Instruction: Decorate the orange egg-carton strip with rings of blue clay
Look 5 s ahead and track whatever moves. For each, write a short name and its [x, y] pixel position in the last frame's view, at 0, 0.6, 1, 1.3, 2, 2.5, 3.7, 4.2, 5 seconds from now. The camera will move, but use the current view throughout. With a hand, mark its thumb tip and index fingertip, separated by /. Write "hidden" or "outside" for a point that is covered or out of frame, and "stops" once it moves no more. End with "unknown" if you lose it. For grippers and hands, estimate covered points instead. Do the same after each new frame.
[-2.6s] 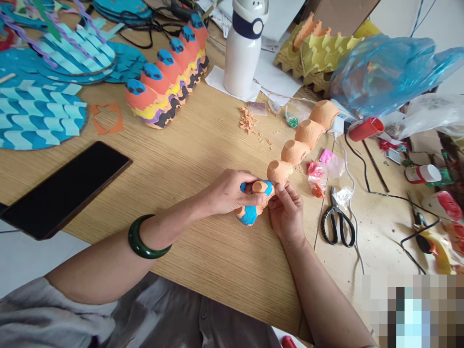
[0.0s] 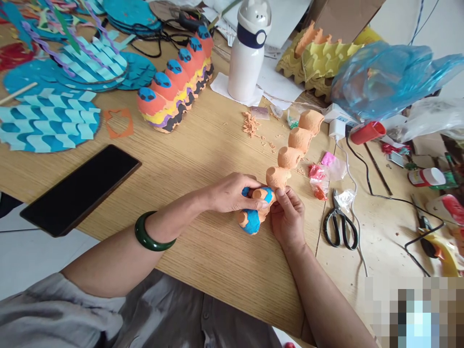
orange egg-carton strip: [284, 166] [290, 164] [295, 165] [296, 165] [298, 165] [303, 165] [307, 165] [303, 165] [302, 157]
left hand: [267, 207]/[253, 204] [271, 209]/[274, 200] [274, 203]/[277, 194] [273, 205]/[279, 196] [272, 208]/[275, 197] [275, 203]/[278, 194] [269, 187]/[257, 201] [272, 190]/[259, 203] [278, 195]/[273, 200]
right hand: [279, 189]/[276, 199] [287, 185]/[283, 195] [289, 186]/[284, 192] [288, 186]/[285, 195] [288, 187]/[284, 195] [285, 192]/[282, 198] [279, 198]/[277, 201] [278, 198]/[277, 199] [289, 189]/[281, 192]

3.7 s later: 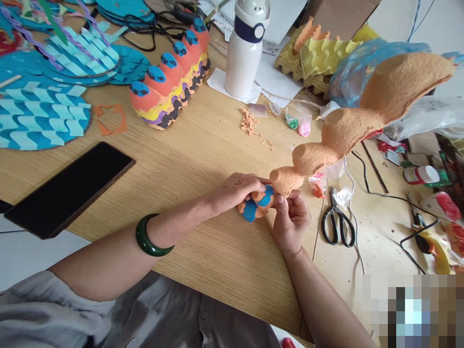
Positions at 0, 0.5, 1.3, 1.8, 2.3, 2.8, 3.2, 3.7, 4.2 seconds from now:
orange egg-carton strip: [306, 162] [302, 162] [301, 155] [299, 154] [287, 157] [288, 153] [284, 151] [270, 155] [273, 156]
left hand: [267, 185]/[255, 199] [270, 188]/[257, 201] [276, 193]/[271, 198] [279, 190]/[267, 200] [282, 198]/[266, 210] [279, 202]/[267, 209] [278, 194]/[272, 197] [273, 198]/[261, 201] [274, 195]/[257, 200]
right hand: [278, 195]/[276, 199] [277, 196]/[275, 197] [288, 187]/[280, 190] [288, 184]/[279, 184] [283, 187]/[275, 190] [283, 185]/[273, 188] [285, 183]/[279, 181] [279, 188]/[274, 187] [281, 187]/[276, 186]

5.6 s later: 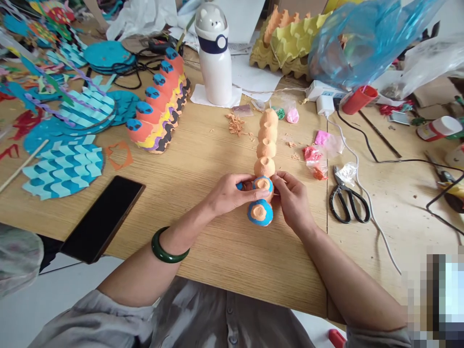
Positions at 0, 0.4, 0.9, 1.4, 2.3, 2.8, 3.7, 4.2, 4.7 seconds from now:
orange egg-carton strip: [265, 164] [263, 176] [258, 170] stops
lump of blue clay: [240, 186] [242, 190] [229, 176] [257, 185] [269, 197] [269, 192] [268, 189] [260, 182] [252, 180]
small pinch of blue clay: hidden hidden hidden hidden hidden hidden hidden [285, 188] [293, 183]
left hand: [271, 193]/[264, 191] [269, 202]/[249, 201] [260, 181]/[244, 188] [261, 178]/[269, 161] [277, 191]/[277, 186] [280, 197]/[280, 185] [277, 194]/[278, 186] [265, 176]/[269, 173] [256, 170]/[268, 167]
right hand: [270, 173]/[270, 177] [270, 184]/[268, 179] [272, 193]/[265, 189] [266, 201]/[271, 190] [278, 199]/[275, 197] [277, 196]/[277, 197] [275, 195]/[274, 196] [294, 191]/[285, 189] [298, 195]/[292, 185]

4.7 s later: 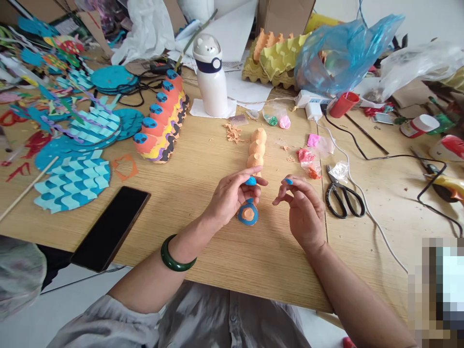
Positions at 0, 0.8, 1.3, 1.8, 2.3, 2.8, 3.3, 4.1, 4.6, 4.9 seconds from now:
orange egg-carton strip: [254, 166] [254, 166] [254, 166] [256, 162] [251, 161] [248, 154] [242, 157] [240, 157] [247, 158] [240, 163]
lump of blue clay: [251, 181] [232, 177] [216, 191] [235, 194] [239, 194] [240, 197] [236, 195] [236, 194] [241, 196] [245, 205]
small pinch of blue clay: [289, 181] [271, 186] [269, 190] [274, 186] [265, 188] [262, 185] [265, 188] [255, 183] hidden hidden
left hand: [254, 172]/[264, 169] [241, 166]/[245, 167] [234, 187]/[238, 183] [249, 184]/[249, 186] [262, 186]/[258, 195] [263, 187]/[258, 196] [258, 186]/[250, 195] [260, 186]/[251, 193] [260, 190]/[259, 198] [261, 188]/[263, 199]
right hand: [294, 192]/[288, 183] [276, 185]/[269, 193] [276, 186]/[268, 192] [281, 184]/[272, 188] [276, 196]/[265, 189] [269, 203]/[262, 186] [274, 199]/[262, 186] [270, 202]/[257, 185] [268, 191]/[262, 186] [266, 194]/[261, 186]

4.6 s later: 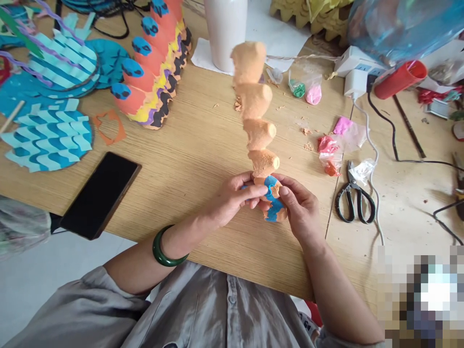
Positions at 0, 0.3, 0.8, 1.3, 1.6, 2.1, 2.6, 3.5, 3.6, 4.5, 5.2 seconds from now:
orange egg-carton strip: [262, 151] [252, 157] [252, 156] [254, 156] stops
lump of blue clay: [244, 188] [247, 199] [244, 189] [244, 190] [244, 191] [243, 192] [246, 193] [246, 193] [246, 192] [245, 192] [248, 201]
left hand: [269, 186]/[265, 192] [270, 184]/[269, 194] [270, 185]/[265, 194] [273, 193]/[263, 197] [278, 197]/[270, 193] [280, 201]/[268, 193] [278, 202]/[274, 192] [280, 204]/[273, 191] [280, 202]/[270, 190] [284, 201]/[270, 193] [275, 191]/[270, 198]

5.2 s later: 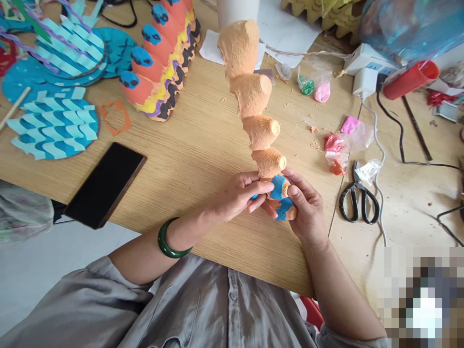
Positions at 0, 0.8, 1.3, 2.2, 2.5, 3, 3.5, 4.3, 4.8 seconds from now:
orange egg-carton strip: [265, 148] [264, 149] [265, 150] [265, 151] [266, 151] [265, 157] [268, 158] [277, 161] [276, 163]
lump of blue clay: [254, 196] [248, 187] [246, 185] [251, 187] [251, 188] [247, 183] stops
left hand: [283, 186]/[276, 194] [282, 188]/[274, 196] [279, 184]/[276, 195] [284, 196]/[273, 189] [286, 200]/[273, 185] [280, 198]/[271, 182] [277, 196]/[278, 182] [277, 197]/[274, 175] [275, 196]/[275, 177]
right hand: [287, 186]/[284, 170] [288, 183]/[282, 169] [289, 182]/[279, 169] [285, 181]/[281, 174] [285, 182]/[279, 175] [301, 175]/[279, 174] [293, 184]/[282, 186] [288, 192]/[288, 194] [283, 195]/[284, 195]

